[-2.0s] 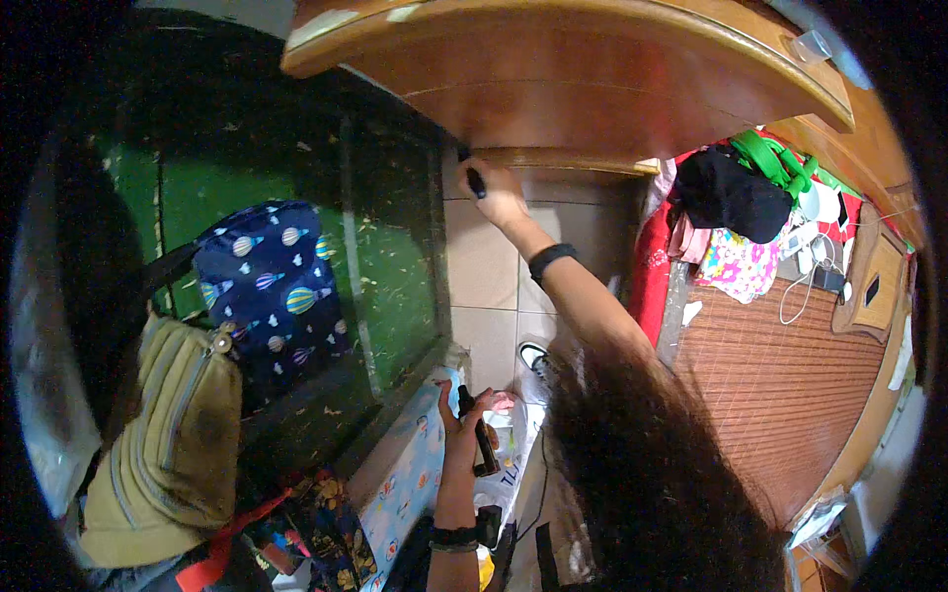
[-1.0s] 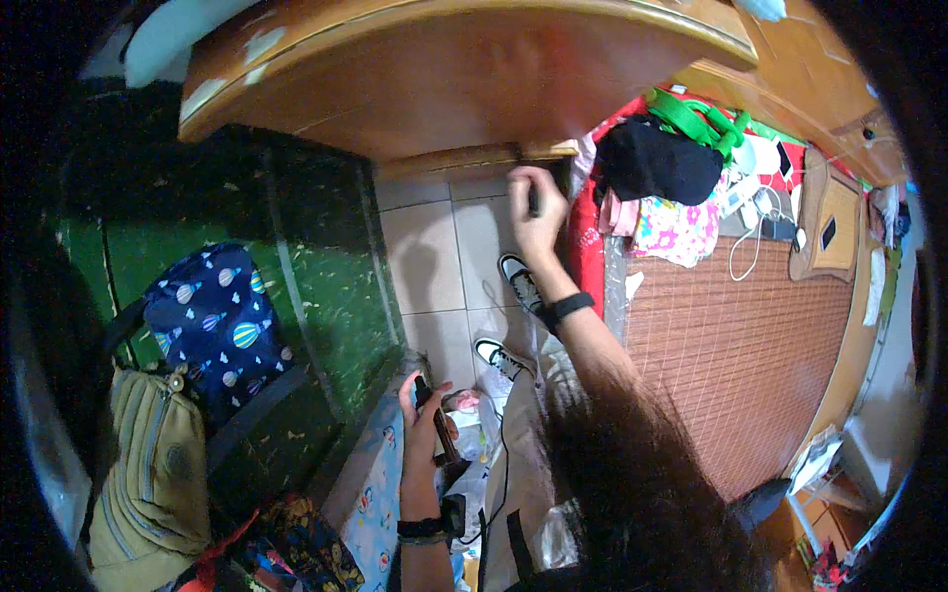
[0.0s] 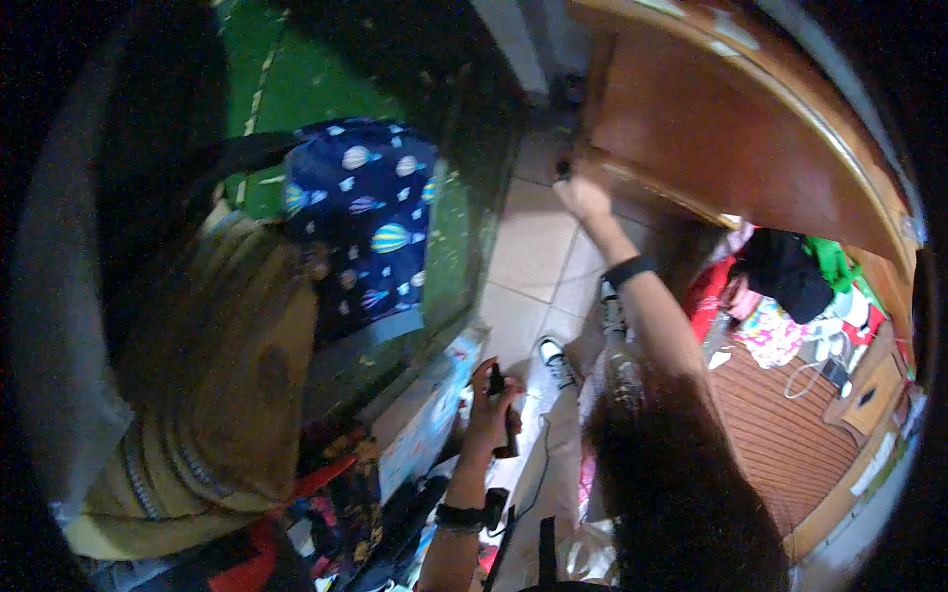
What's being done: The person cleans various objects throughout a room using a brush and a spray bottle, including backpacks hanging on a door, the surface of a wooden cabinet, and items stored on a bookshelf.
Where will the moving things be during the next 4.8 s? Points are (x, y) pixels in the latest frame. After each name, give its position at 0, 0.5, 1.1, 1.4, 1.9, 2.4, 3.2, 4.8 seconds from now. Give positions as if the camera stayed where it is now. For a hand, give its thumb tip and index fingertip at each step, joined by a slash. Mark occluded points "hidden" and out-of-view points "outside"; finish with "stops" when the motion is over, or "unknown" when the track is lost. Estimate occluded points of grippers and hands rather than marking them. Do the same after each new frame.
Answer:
black-handled brush: (564, 172) (594, 236) (596, 304) (430, 228) (405, 285) (407, 274) (532, 211) hidden
small dark spray bottle with pale label: (502, 414) (380, 356) (379, 298) (372, 342) (362, 343) (369, 339) (369, 337) outside
left hand: (514, 386)/(493, 360) (399, 326)/(323, 317) (390, 270)/(317, 267) (377, 315)/(308, 324) (374, 317)/(301, 322) (371, 316)/(301, 312) (377, 321)/(315, 317) outside
right hand: (553, 178)/(564, 172) (592, 232)/(590, 232) (601, 309)/(593, 306) (412, 224)/(398, 227) (386, 273)/(375, 283) (378, 276)/(375, 284) (516, 195)/(505, 203) unknown

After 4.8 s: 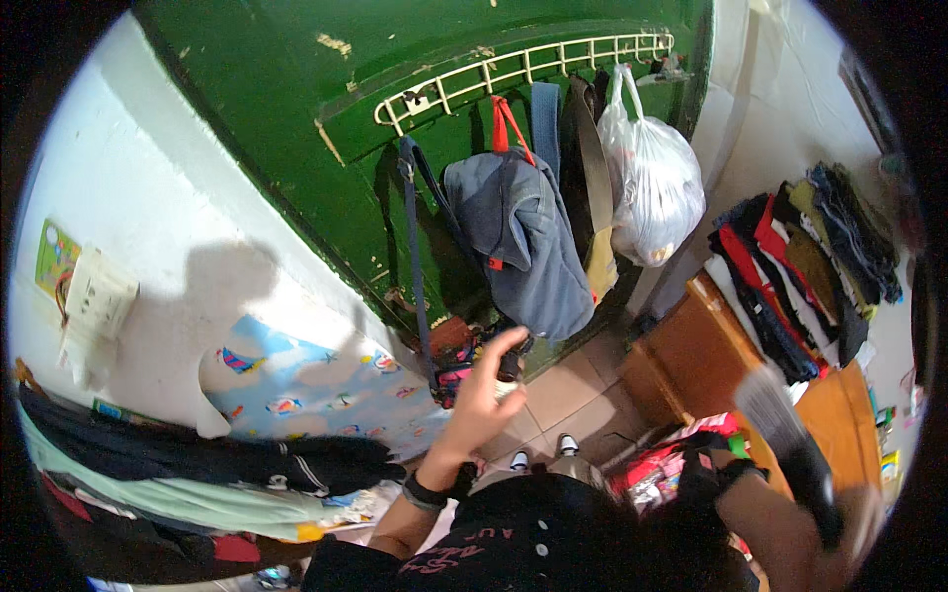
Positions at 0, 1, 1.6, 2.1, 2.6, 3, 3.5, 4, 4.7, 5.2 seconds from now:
black-handled brush: (800, 459) (644, 234) (633, 209) (635, 260) (646, 330) (631, 325) (600, 333) (601, 288) (619, 339) (585, 311)
small dark spray bottle with pale label: (507, 370) (530, 300) (496, 298) (491, 289) (495, 291) (500, 293) (503, 296) (496, 301) (558, 392) (597, 370)
left hand: (523, 385)/(516, 334) (539, 305)/(552, 254) (498, 310)/(515, 258) (496, 302)/(516, 253) (501, 301)/(522, 254) (503, 301)/(525, 255) (509, 303)/(527, 256) (514, 316)/(519, 256) (562, 413)/(584, 365) (585, 382)/(586, 347)
right hand: (853, 483)/(866, 483) (631, 227)/(622, 240) (637, 194)/(619, 209) (631, 245)/(624, 261) (642, 316)/(630, 325) (629, 314)/(618, 320) (592, 323)/(590, 324) (603, 276)/(591, 284) (610, 329)/(618, 342) (591, 373)/(605, 355)

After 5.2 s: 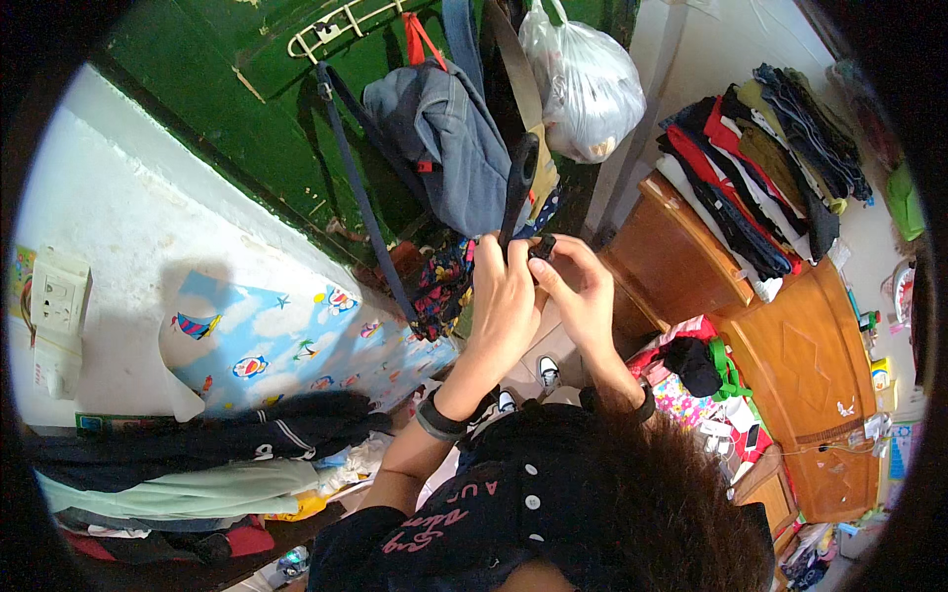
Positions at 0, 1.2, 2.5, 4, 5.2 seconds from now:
black-handled brush: (514, 207) (418, 264) (327, 327) (308, 343) (457, 318)
small dark spray bottle with pale label: (539, 263) (578, 190) (595, 173) (543, 160) (468, 278)
left hand: (531, 279)/(522, 241) (453, 290)/(452, 280) (354, 340)/(355, 330) (338, 353)/(329, 335) (466, 358)/(461, 352)
right hand: (533, 266)/(545, 246) (545, 167)/(587, 118) (575, 154)/(600, 119) (513, 159)/(521, 113) (455, 277)/(420, 231)

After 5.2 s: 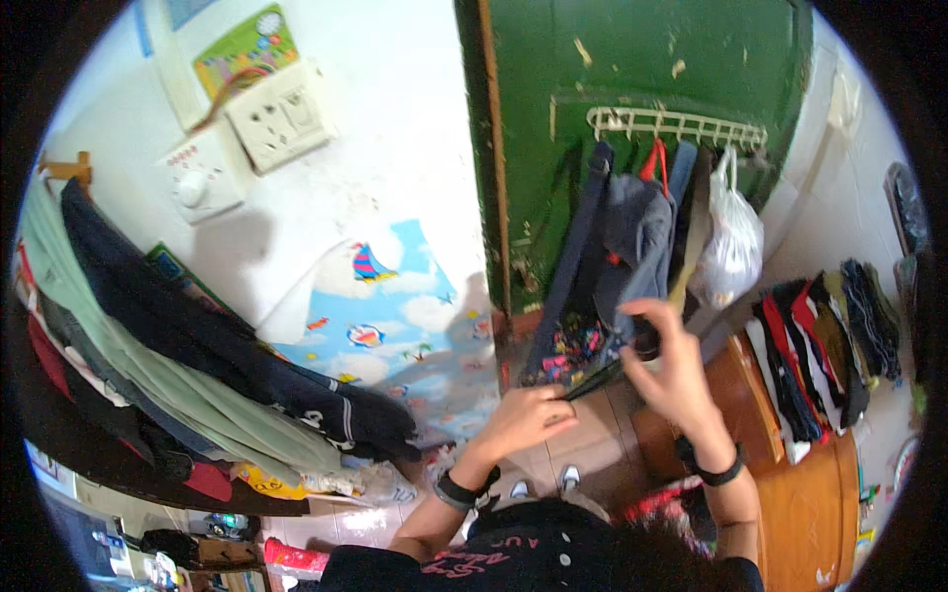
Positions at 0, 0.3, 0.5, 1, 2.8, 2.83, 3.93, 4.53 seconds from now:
black-handled brush: (581, 388) (541, 414) (533, 401) (509, 382) (708, 367) (716, 367) (770, 310) (784, 329)
small dark spray bottle with pale label: (649, 352) (813, 210) (778, 164) (831, 173) hidden hidden hidden hidden
left hand: (574, 423)/(569, 417) (555, 420)/(551, 415) (539, 410)/(536, 406) (521, 407)/(515, 408) (719, 372)/(725, 369) (724, 373)/(732, 368) (767, 326)/(770, 320) (782, 342)/(780, 341)
right hand: (634, 348)/(635, 304) (806, 176)/(829, 144) (767, 140)/(776, 97) (832, 147)/(849, 141) unknown

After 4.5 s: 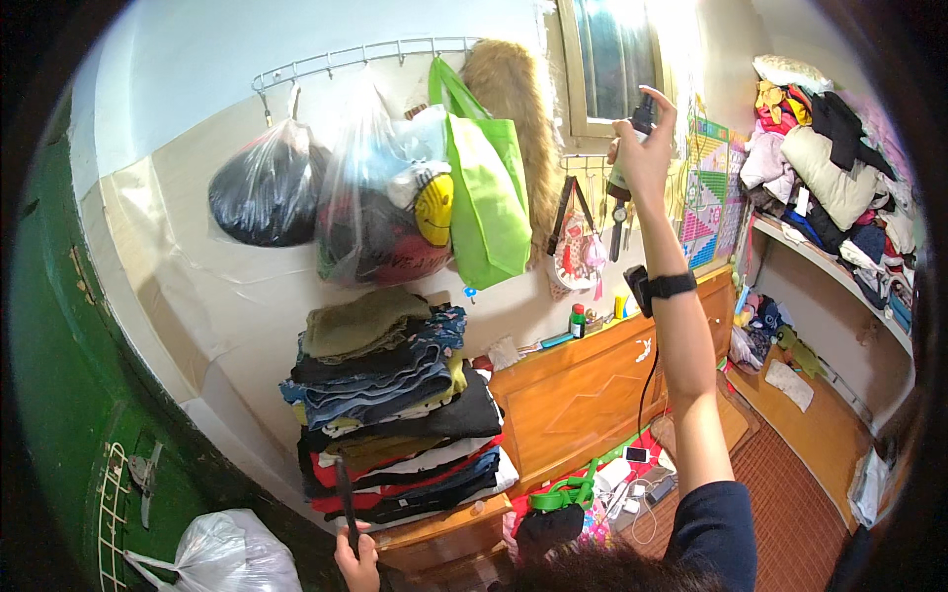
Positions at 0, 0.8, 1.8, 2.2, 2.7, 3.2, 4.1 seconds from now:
black-handled brush: (350, 518) (434, 442) (422, 439) (383, 436) (345, 512) (348, 572) (452, 494)
small dark spray bottle with pale label: (628, 151) (643, 251) (675, 281) (599, 376) (487, 501) (583, 508) outside
left hand: (366, 530)/(364, 524) (451, 470)/(447, 463) (442, 473)/(431, 454) (413, 461)/(410, 454) (381, 533)/(374, 532) (388, 587)/(376, 582) (480, 508)/(471, 506)
right hand: (618, 125)/(639, 99) (612, 258)/(623, 229) (675, 258)/(694, 244) (589, 355)/(608, 328) (475, 503)/(475, 481) (564, 497)/(578, 482) outside

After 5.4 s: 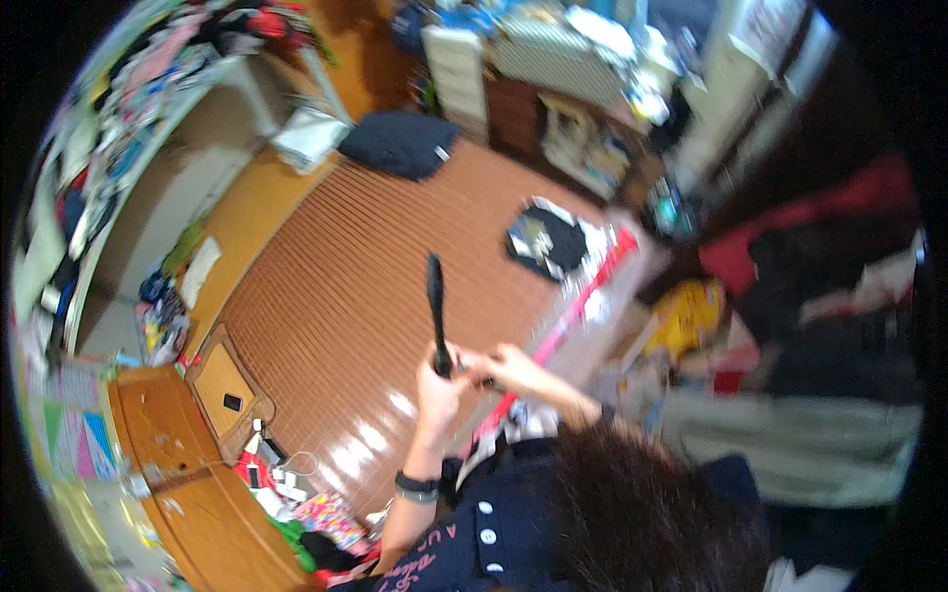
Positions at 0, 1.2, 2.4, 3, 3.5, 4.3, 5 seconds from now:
black-handled brush: (438, 318) (504, 257) (564, 179) (629, 144) (695, 154) (739, 120) (765, 117)
small dark spray bottle with pale label: (492, 379) (529, 328) (688, 246) (679, 146) (714, 138) (717, 138) (699, 86)
left hand: (476, 370)/(451, 362) (539, 315)/(516, 299) (572, 207)/(566, 213) (639, 167)/(636, 169) (706, 166)/(695, 150) (704, 143)/(717, 142) (691, 89)/(703, 92)
right hand: (463, 362)/(477, 386) (526, 304)/(512, 334) (692, 235)/(690, 230) (675, 147)/(664, 133) (706, 139)/(702, 129) (735, 110)/(751, 121) (774, 113)/(762, 118)

